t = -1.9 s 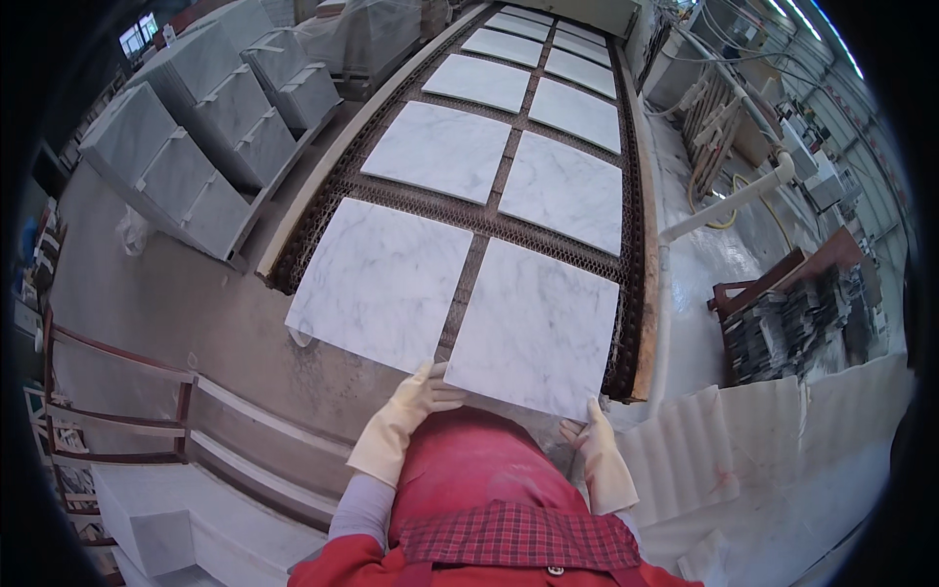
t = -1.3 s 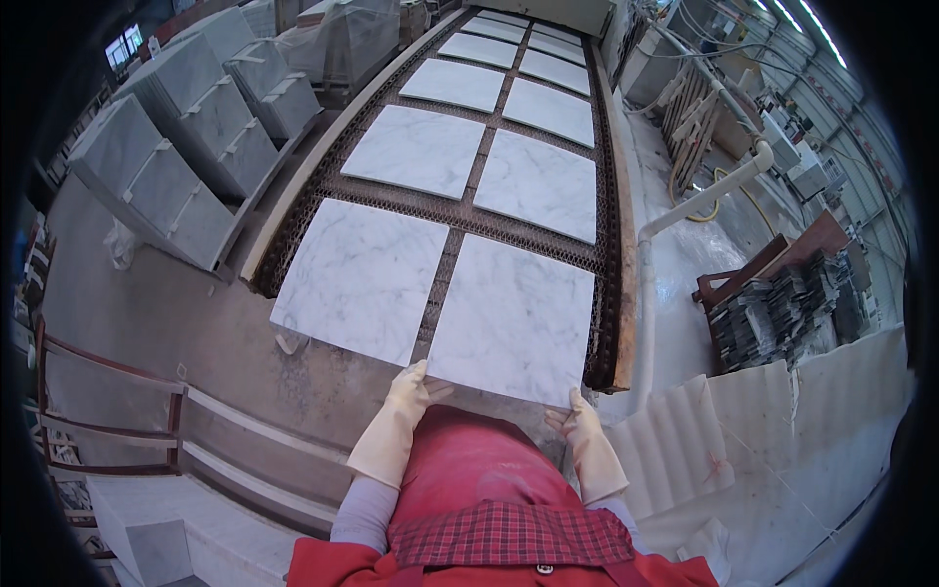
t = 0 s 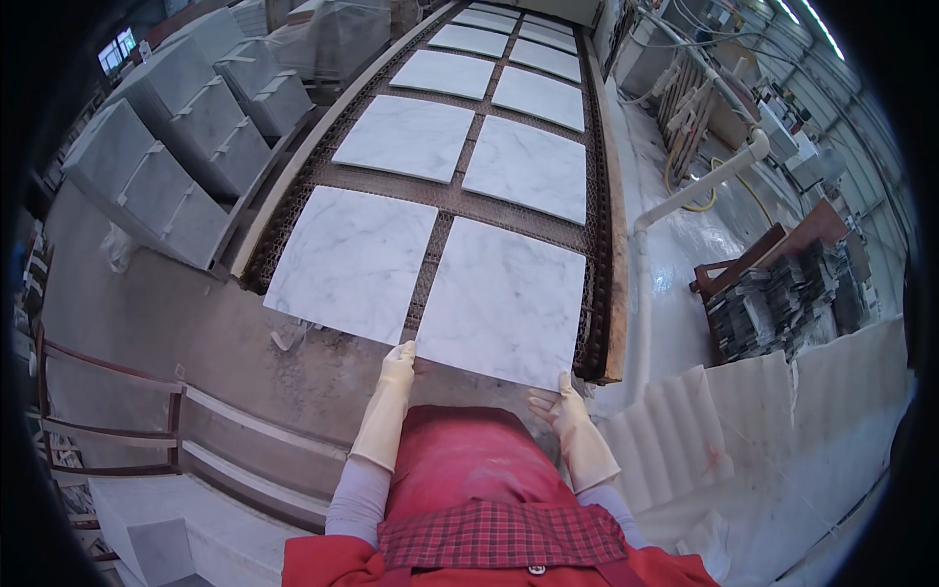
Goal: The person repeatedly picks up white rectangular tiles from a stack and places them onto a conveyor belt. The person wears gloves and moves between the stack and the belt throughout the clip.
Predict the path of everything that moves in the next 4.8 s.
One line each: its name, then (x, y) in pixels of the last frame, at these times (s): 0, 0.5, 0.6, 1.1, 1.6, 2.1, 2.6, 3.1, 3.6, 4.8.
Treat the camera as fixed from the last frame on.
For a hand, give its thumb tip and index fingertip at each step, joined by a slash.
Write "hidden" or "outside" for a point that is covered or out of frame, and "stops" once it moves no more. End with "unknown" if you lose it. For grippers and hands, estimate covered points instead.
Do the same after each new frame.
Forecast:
left hand: (411, 341)/(421, 347) (415, 339)/(425, 345) (415, 338)/(427, 345) (343, 423)/(358, 423) (350, 514)/(358, 510) (360, 525)/(374, 527) (322, 556)/(339, 561) (311, 562)/(330, 562) (293, 560)/(308, 558) (291, 570)/(298, 568)
right hand: (565, 370)/(543, 381) (567, 370)/(546, 379) (571, 373)/(550, 381) (597, 452)/(582, 452) (567, 439)/(556, 446) (569, 477)/(561, 486) (511, 508)/(516, 505) (410, 424)/(416, 417) (404, 301)/(429, 287) (427, 290)/(430, 288)

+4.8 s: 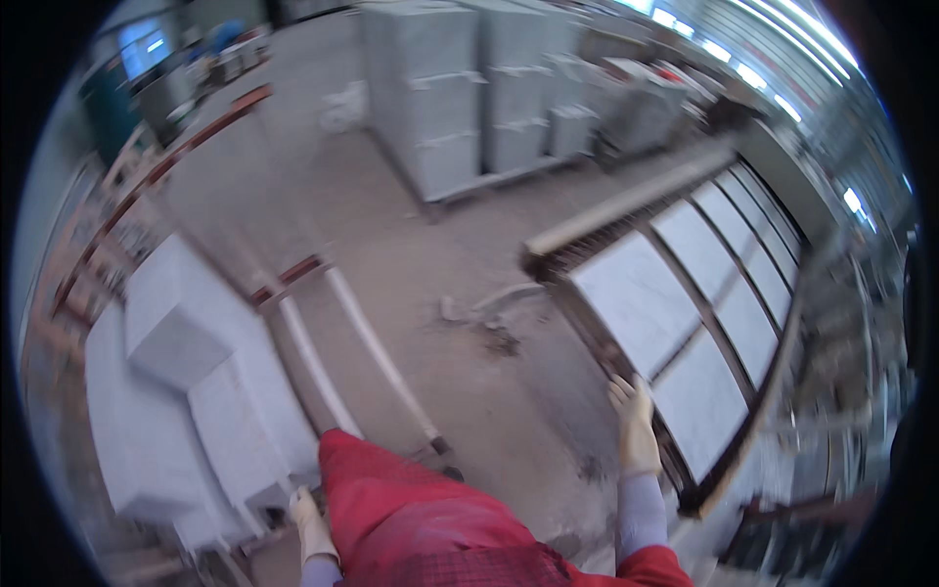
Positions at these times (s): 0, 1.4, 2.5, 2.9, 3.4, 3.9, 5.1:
white marble tile: hidden (175, 355) (165, 370) (205, 381) (352, 437) (483, 513) (652, 471)
white marble tile: hidden (170, 343) (164, 364) (204, 377) (351, 430) (486, 507) (655, 468)
left hand: (303, 485)/(309, 487) (128, 355)/(133, 370) (127, 381)/(136, 382) (163, 394)/(167, 399) (284, 394)/(282, 402) (400, 442)/(398, 457) (622, 393)/(619, 404)
right hand: (640, 376)/(633, 375) (291, 380)/(301, 381) (192, 354)/(186, 348) (243, 348)/(243, 351) (425, 441)/(420, 436) (547, 539)/(549, 531) (676, 508)/(688, 500)

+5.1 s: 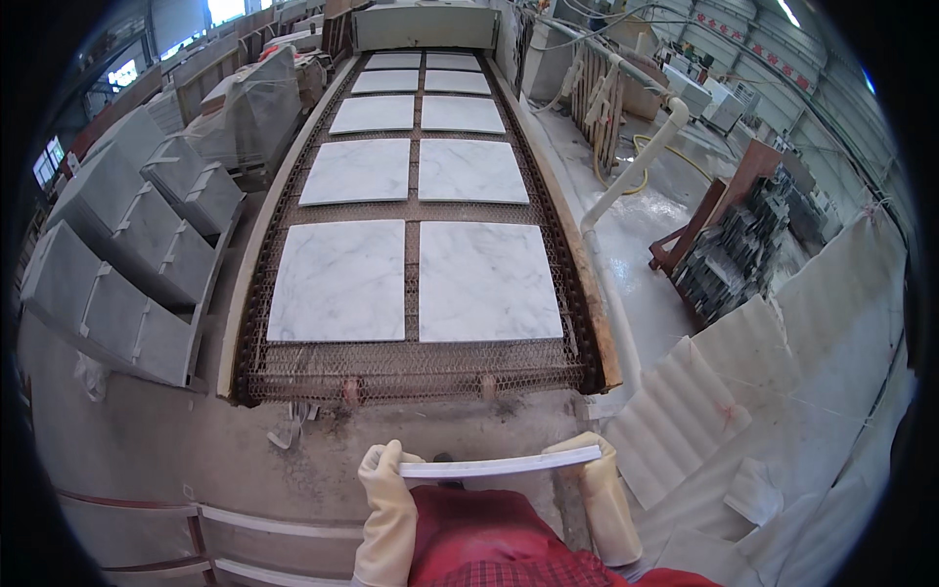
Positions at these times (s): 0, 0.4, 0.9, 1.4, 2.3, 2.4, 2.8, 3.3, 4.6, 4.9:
white marble tile: (496, 470) (499, 408) (484, 396) (476, 387) (473, 394) (473, 394) (479, 384) (488, 405) stops
white marble tile: (496, 464) (503, 390) (491, 348) (478, 331) hidden hidden hidden hidden hidden hidden
left hand: (392, 444)/(399, 457) (405, 377)/(410, 390) (400, 346)/(403, 358) (380, 353)/(380, 350) (397, 439)/(411, 443) (397, 439)/(410, 443) (405, 433)/(423, 444) (408, 455)/(425, 468) (409, 455)/(426, 466) (404, 448)/(416, 463)
right hand: (564, 459)/(568, 442) (556, 399)/(558, 383) (543, 368)/(536, 339) (538, 345)/(529, 330) (571, 407)/(573, 416) (566, 414)/(569, 422) (547, 412)/(535, 434) (554, 434)/(543, 451) (558, 445)/(547, 460) (552, 444)/(542, 461)

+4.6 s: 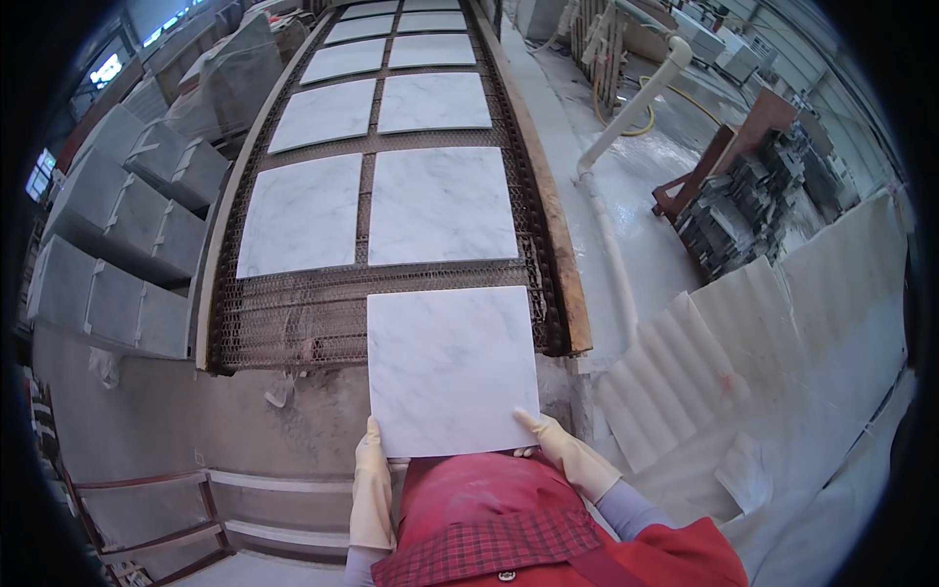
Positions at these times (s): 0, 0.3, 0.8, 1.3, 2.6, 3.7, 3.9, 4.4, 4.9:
white marble tile: (452, 371) (453, 369) (452, 366) (451, 365) (452, 356) (419, 368) (418, 366) (397, 363) (299, 349)
white marble tile: hidden hidden hidden hidden hidden (519, 367) (516, 352) (506, 328) (459, 333)
left hand: (370, 416)/(391, 426) (366, 409)/(383, 422) (365, 408)/(383, 418) (370, 406)/(389, 415) (366, 419)/(399, 430) (416, 409)/(409, 390) (417, 398)/(417, 383) (380, 390)/(382, 371) (289, 390)/(291, 376)
right hand: (518, 411)/(510, 425) (512, 409)/(504, 425) (509, 406)/(505, 421) (512, 400)/(510, 411) (512, 389)/(509, 400) (499, 403)/(504, 439) (497, 405)/(492, 427) (532, 380)/(523, 379) (530, 378)/(524, 376)

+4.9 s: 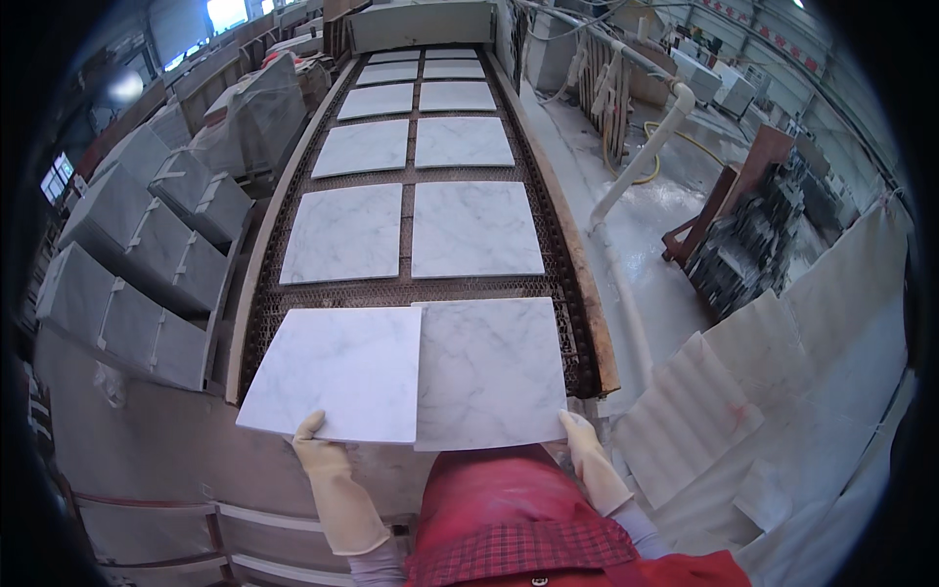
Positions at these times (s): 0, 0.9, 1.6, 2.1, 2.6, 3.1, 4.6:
white marble tile: (337, 373) (335, 374) (334, 371) (322, 360) stops
white marble tile: (490, 373) (484, 362) (482, 358) (480, 358) (484, 359) (463, 359) (463, 359)
left hand: (321, 417)/(322, 403) (325, 425)/(330, 420) (324, 420)/(330, 421) (411, 422)/(431, 421) (410, 423)/(431, 423) (386, 470)/(404, 467) outside
right hand: (562, 412)/(555, 413) (565, 404)/(556, 410) (565, 403)/(553, 413) (562, 401)/(547, 417) (559, 403)/(544, 419) (617, 449)/(602, 456) (546, 488)/(542, 483)

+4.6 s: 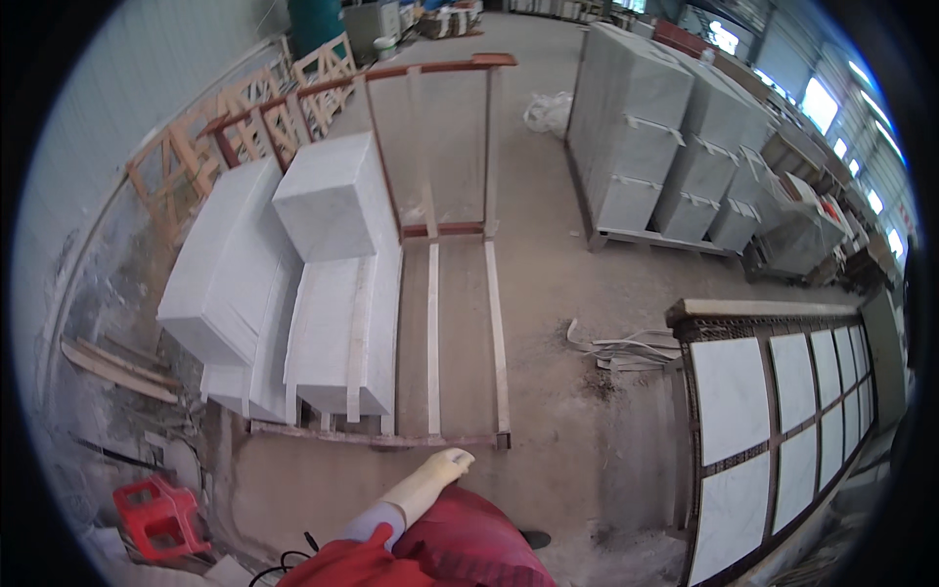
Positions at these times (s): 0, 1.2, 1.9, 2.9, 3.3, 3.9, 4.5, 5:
pair of white marble tiles: hidden hidden hidden (323, 213) (317, 228) (393, 291) (534, 401) (542, 438)
left hand: (469, 456)/(469, 459) (360, 462)/(363, 464) (298, 312)/(305, 316) (281, 204)/(282, 213) (268, 219)/(277, 226) (337, 265)/(345, 270) (464, 310)/(471, 333) (482, 337)/(488, 361)
right hand: (565, 578)/(566, 573) (584, 498)/(578, 501) (554, 409)/(548, 419) (368, 216)/(379, 204) (355, 240)/(351, 232) (454, 294)/(449, 297) (600, 440)/(586, 437) (602, 475)/(593, 470)

